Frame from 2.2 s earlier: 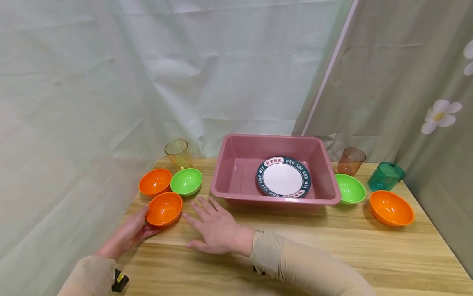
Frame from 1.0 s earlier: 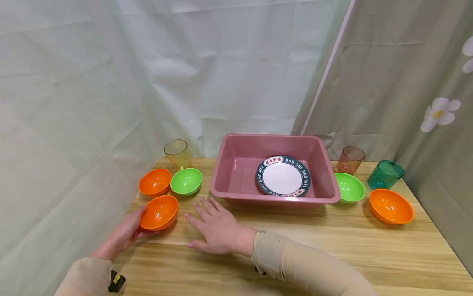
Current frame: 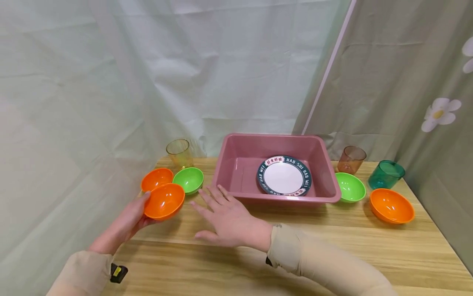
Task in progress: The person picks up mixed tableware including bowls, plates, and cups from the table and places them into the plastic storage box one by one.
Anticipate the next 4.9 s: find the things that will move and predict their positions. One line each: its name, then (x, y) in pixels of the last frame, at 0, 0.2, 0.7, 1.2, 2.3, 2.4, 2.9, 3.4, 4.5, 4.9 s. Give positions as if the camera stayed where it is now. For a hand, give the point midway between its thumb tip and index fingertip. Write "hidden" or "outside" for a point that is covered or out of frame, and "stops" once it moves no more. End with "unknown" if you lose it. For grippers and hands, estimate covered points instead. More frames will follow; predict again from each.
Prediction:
small orange bowl: (164, 201) (169, 197) (198, 186) (235, 183) (270, 178) (270, 177) (273, 177) (273, 178) (278, 178) (286, 172)
left hand: (146, 193) (152, 188) (181, 176) (220, 173) (254, 166) (254, 165) (256, 165) (257, 166) (257, 165) (251, 167)
right hand: (185, 219) (195, 215) (231, 201) (271, 199) (292, 179) (292, 173) (280, 171) (280, 171) (282, 172) (291, 166)

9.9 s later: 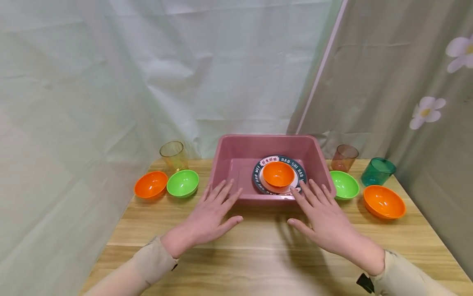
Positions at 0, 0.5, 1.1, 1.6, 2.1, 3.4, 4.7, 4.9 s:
left hand: (233, 204) (192, 193) (148, 185) (138, 185) (125, 191) (128, 192) (127, 194) (123, 190)
right hand: (283, 205) (252, 197) (207, 205) unknown

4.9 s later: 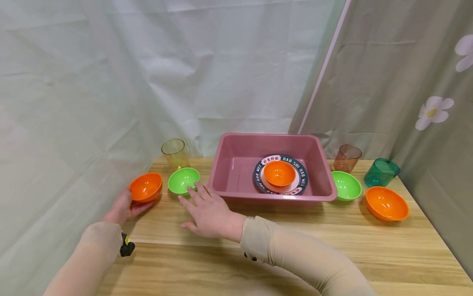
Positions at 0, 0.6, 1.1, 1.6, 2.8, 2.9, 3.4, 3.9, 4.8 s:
small orange bowl: (146, 187) (145, 185) (156, 180) (181, 175) (268, 179) (270, 180) stops
left hand: (125, 187) (125, 181) (138, 174) (162, 167) (249, 166) (252, 168) (253, 169) stops

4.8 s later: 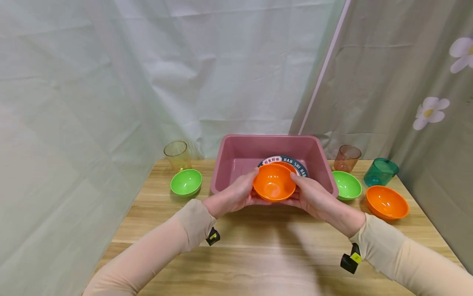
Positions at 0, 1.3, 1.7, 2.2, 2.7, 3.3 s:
small orange bowl: (275, 183) (287, 175) (295, 172) (295, 164) (292, 156) (286, 162)
left hand: (257, 171) (256, 180) (263, 207) (264, 215) (264, 199) (262, 181)
right hand: (279, 175) (295, 167) (300, 164) (301, 157) (295, 150) (287, 154)

